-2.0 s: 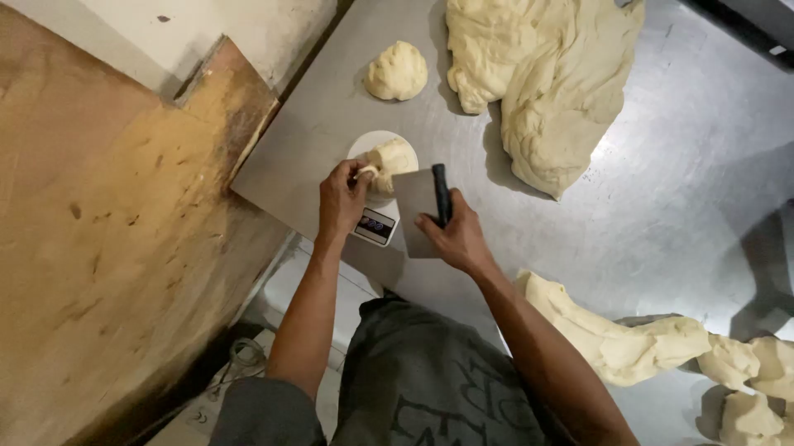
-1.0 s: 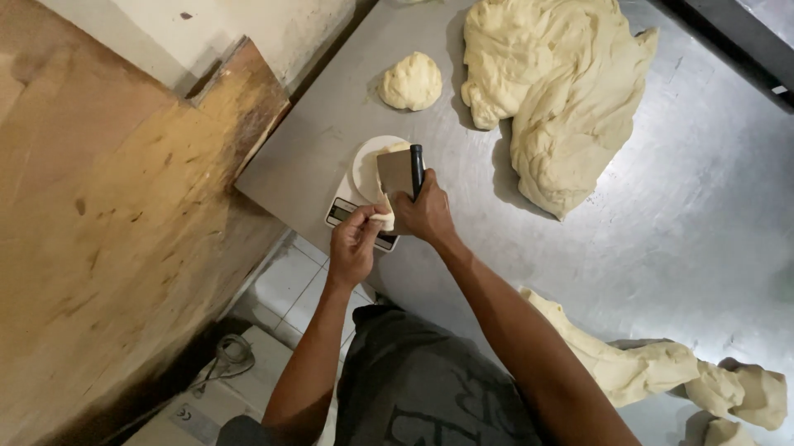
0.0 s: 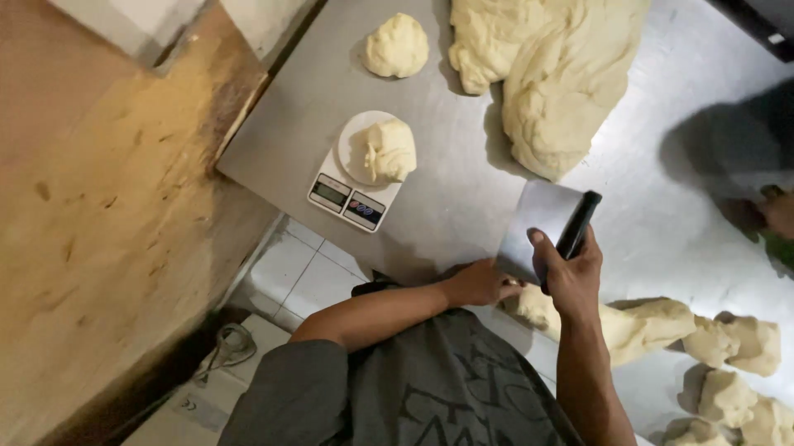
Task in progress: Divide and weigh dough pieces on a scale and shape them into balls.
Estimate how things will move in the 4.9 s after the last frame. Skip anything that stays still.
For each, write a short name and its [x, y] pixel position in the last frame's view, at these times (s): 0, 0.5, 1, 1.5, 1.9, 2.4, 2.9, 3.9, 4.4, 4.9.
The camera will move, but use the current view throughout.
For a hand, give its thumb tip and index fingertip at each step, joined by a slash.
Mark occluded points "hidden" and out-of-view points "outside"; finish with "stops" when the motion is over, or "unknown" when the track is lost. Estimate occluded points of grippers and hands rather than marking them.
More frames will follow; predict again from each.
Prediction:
metal dough scraper with black handle: [548, 232] [533, 286] [515, 275] [547, 291] [536, 297] [525, 277] [517, 283] [528, 299] [525, 301] [520, 276]
left hand: [520, 293]/[520, 280] [510, 272]/[512, 261] [403, 172]/[401, 152] [504, 280]/[514, 269] [501, 282]/[508, 272] [498, 278]/[494, 275] [415, 178]/[413, 152] [502, 282]/[503, 276] [502, 283]/[498, 276] [497, 275]/[498, 268]
right hand: [536, 233]/[549, 232] [526, 294]/[547, 295] [507, 281]/[530, 282] [542, 289]/[545, 281] [531, 298]/[540, 292] [513, 286]/[541, 284] [510, 284]/[528, 285] [521, 296]/[534, 296] [517, 300]/[534, 303] [508, 288]/[534, 284]

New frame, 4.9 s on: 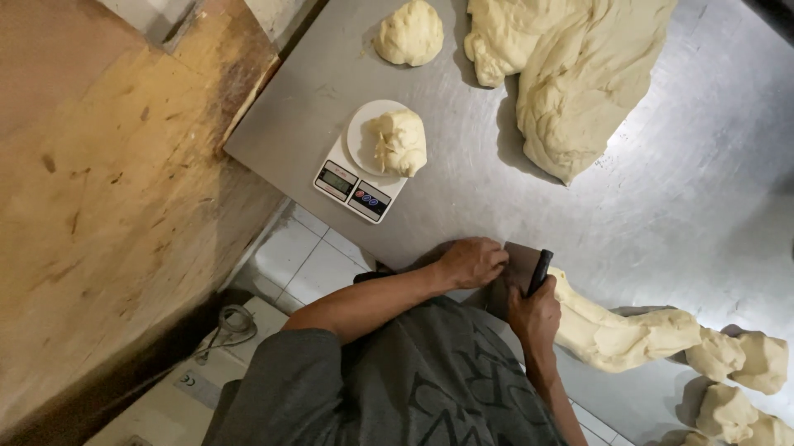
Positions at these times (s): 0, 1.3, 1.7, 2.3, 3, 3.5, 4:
metal dough scraper with black handle: [525, 273] [531, 295] [529, 297] [524, 295] [556, 306] [530, 296] [511, 290]
left hand: [501, 269]/[502, 262] [498, 271]/[505, 269] [502, 276]/[504, 270] [439, 174]/[432, 138] [526, 285]/[534, 279] [501, 284]/[500, 280] [474, 230]/[482, 220]
right hand: [511, 284]/[539, 283] [525, 290]/[536, 287] [522, 293]/[537, 295] [517, 294]/[529, 294] [554, 305]/[564, 307] [516, 302]/[539, 305] [502, 289]/[521, 298]

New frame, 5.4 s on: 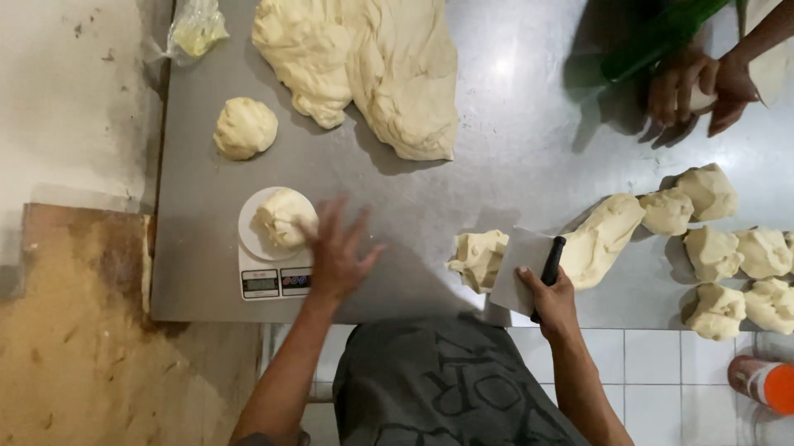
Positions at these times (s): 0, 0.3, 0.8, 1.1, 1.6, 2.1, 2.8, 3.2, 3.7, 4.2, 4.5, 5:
metal dough scraper with black handle: [527, 271] [502, 268] [526, 291] [573, 311] [675, 405] [688, 360] [534, 254] [521, 248] [520, 269] [530, 261] [531, 272] [496, 270]
creased dough lump: [287, 218] [293, 221] [249, 205] [386, 219] [695, 335] [673, 274] stops
rounded dough lump: hidden hidden hidden hidden hidden hidden [499, 268] [493, 265] [313, 225] [283, 233] [283, 233] [278, 228]
left hand: [382, 250]/[367, 207] [329, 244]/[298, 202] [257, 196]/[242, 195] [403, 217]/[398, 205] [754, 372]/[788, 321] [650, 317]/[680, 279] [511, 290]/[518, 241] [503, 286]/[501, 254] [327, 240]/[313, 208] [501, 299]/[494, 276] [494, 294]/[491, 279] [313, 259]/[309, 238]
right hand: [523, 270]/[529, 264] [496, 265]/[507, 260] [527, 292]/[534, 285] [575, 312]/[580, 305] [679, 400]/[673, 398] [685, 359]/[683, 354] [527, 269]/[549, 260] [517, 264]/[537, 255] [512, 273]/[533, 270] [529, 261]/[521, 256] [526, 280]/[531, 266] [493, 277]/[504, 263]

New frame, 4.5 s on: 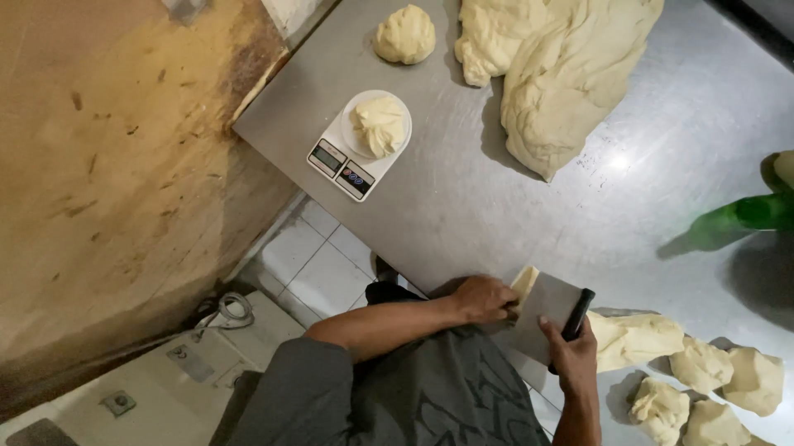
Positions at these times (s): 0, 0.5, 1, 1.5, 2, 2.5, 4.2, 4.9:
metal dough scraper with black handle: [552, 317] [523, 289] [439, 172] [435, 162] [485, 186] [602, 326] [478, 243] [448, 214]
rounded dough lump: [378, 125] [380, 120] [410, 128] [413, 133] [395, 127] [395, 127] [407, 107] outside
left hand: [501, 313]/[508, 300] [395, 157]/[406, 137] [428, 163]/[427, 151] [443, 177]/[444, 169] [511, 232]/[517, 219] [524, 317]/[534, 305] [418, 160]/[435, 143] outside
right hand: [543, 319]/[556, 313] [519, 292]/[537, 291] [446, 195]/[468, 199] [442, 185]/[462, 188] [513, 197]/[515, 190] [603, 318]/[617, 314] [496, 279]/[530, 267] outside

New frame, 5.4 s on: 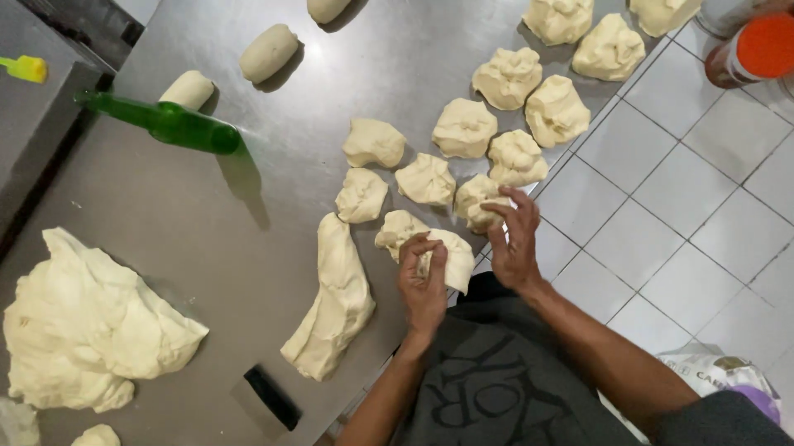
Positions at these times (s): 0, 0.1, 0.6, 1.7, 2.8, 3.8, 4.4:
creased dough lump: [399, 230] [399, 230] [399, 230] [399, 230] [340, 232] [300, 195] [309, 204]
rounded dough lump: [449, 258] [452, 243] [414, 123] [340, 105] stops
long dough strip: [335, 301] [335, 301] [316, 327] [313, 288] [314, 291] [315, 288] [298, 300]
small dough lump: [361, 195] [361, 195] [361, 195] [302, 204] [385, 50] stops
wrinkled dough lump: [480, 201] [320, 213] [320, 213] [320, 213] [320, 213] [320, 213] [385, 203]
left hand: [443, 250]/[442, 248] [447, 239]/[443, 234] [345, 262]/[315, 247] [306, 307]/[260, 300] [304, 316]/[261, 308] stops
right hand: [479, 226]/[476, 209] [479, 230]/[463, 214] [393, 114]/[402, 84] [292, 217]/[272, 201] [347, 262]/[304, 236] [297, 230]/[274, 190] [393, 200]/[391, 186]

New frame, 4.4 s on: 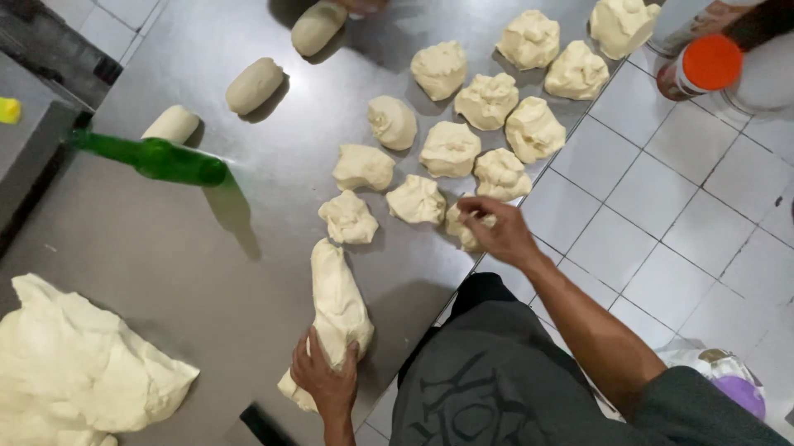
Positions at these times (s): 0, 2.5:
long dough strip: [333, 320] [363, 311]
wrinkled dough lump: [466, 223] [489, 251]
left hand: [356, 344]/[314, 329] [385, 364]/[341, 351]
right hand: [463, 218]/[460, 204] [617, 7]/outside

